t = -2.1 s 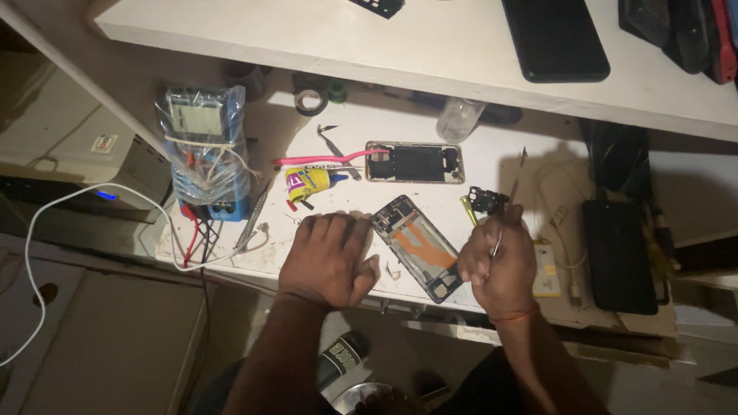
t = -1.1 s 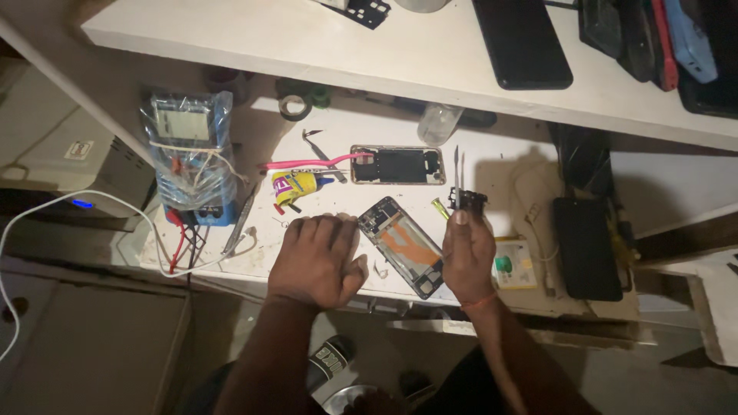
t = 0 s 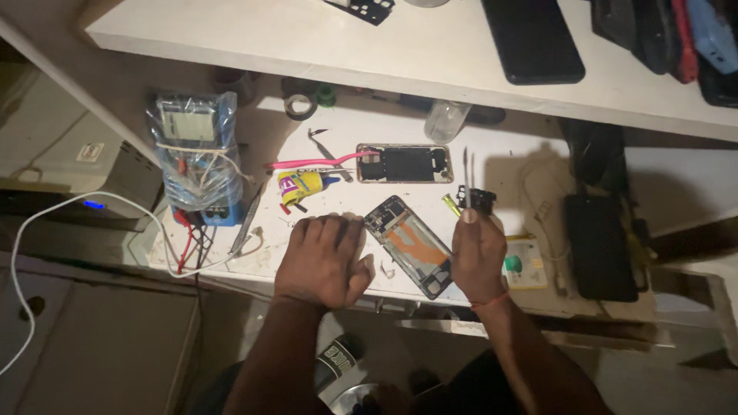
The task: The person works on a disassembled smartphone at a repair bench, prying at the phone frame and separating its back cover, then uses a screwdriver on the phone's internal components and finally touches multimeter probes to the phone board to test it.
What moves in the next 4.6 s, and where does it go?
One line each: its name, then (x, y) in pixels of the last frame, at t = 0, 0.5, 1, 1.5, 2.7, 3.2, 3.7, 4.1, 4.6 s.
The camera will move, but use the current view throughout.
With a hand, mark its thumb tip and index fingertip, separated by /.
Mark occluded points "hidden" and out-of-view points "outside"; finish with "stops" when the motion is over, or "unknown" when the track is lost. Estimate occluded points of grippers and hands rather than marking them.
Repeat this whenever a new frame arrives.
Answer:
metal pry tool: (468, 205) (468, 203) (468, 204) (476, 204) (460, 241) stops
right hand: (468, 212)/(459, 243) (464, 214)/(454, 238) (459, 214)/(453, 237) (469, 215)/(458, 238) (430, 233)/(428, 226) stops

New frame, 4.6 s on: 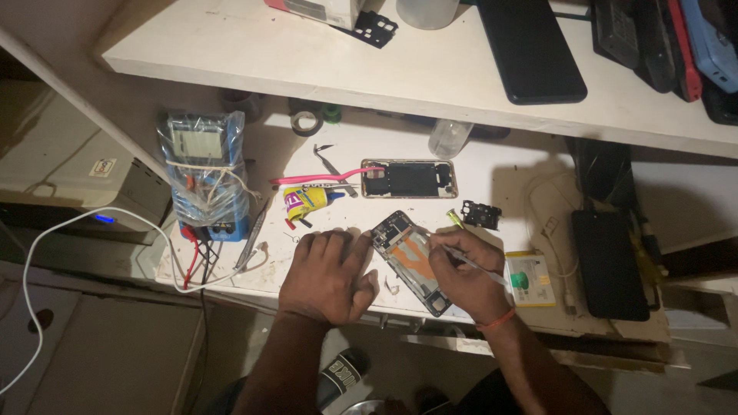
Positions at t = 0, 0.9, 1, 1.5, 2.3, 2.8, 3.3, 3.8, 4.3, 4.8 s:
metal pry tool: (465, 257) (486, 225) (503, 224) (454, 234) (446, 231) stops
red multimeter probe: hidden hidden hidden hidden hidden hidden hidden hidden (197, 322) (196, 286)
left hand: (366, 279)/(362, 234) (366, 278)/(363, 234) (366, 278)/(363, 234) (367, 280)/(363, 232) (368, 274)/(362, 233) (354, 275)/(353, 252) (236, 281)/(203, 273) (270, 315)/(270, 324) (176, 286)/(203, 313) (127, 240)/(137, 264)
right hand: (433, 248)/(429, 240) (462, 228)/(459, 217) (467, 225)/(464, 216) (452, 244)/(450, 236) (414, 279)/(433, 240) (416, 276)/(430, 243) (420, 277)/(433, 245) (423, 280)/(435, 249) (411, 302)/(426, 262) (270, 353)/(258, 320)

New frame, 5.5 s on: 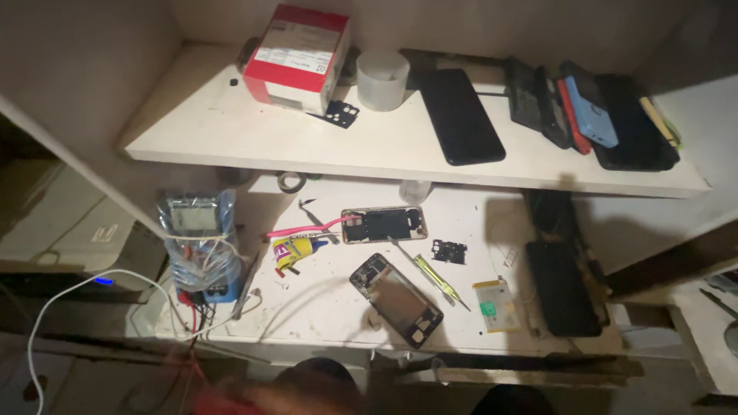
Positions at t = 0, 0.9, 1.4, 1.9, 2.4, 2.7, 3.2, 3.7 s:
red multimeter probe: (219, 401) (343, 407) (390, 381) (361, 289) (372, 291) (378, 290) stops
black multimeter probe: hidden (372, 392) (419, 368) (491, 329) (417, 282) (423, 288) (407, 290) (422, 291)
left hand: (222, 357)/(251, 370) (390, 399)/(386, 360) (397, 385)/(391, 349) (371, 294)/(370, 275) (382, 288)/(376, 273) (385, 290)/(377, 275) stops
right hand: (275, 413)/(260, 384) (385, 388)/(380, 366) (400, 373)/(397, 348) (476, 324)/(467, 309) (422, 291)/(417, 273) (419, 294)/(419, 276) (415, 299)/(406, 278) (417, 286)/(417, 271)

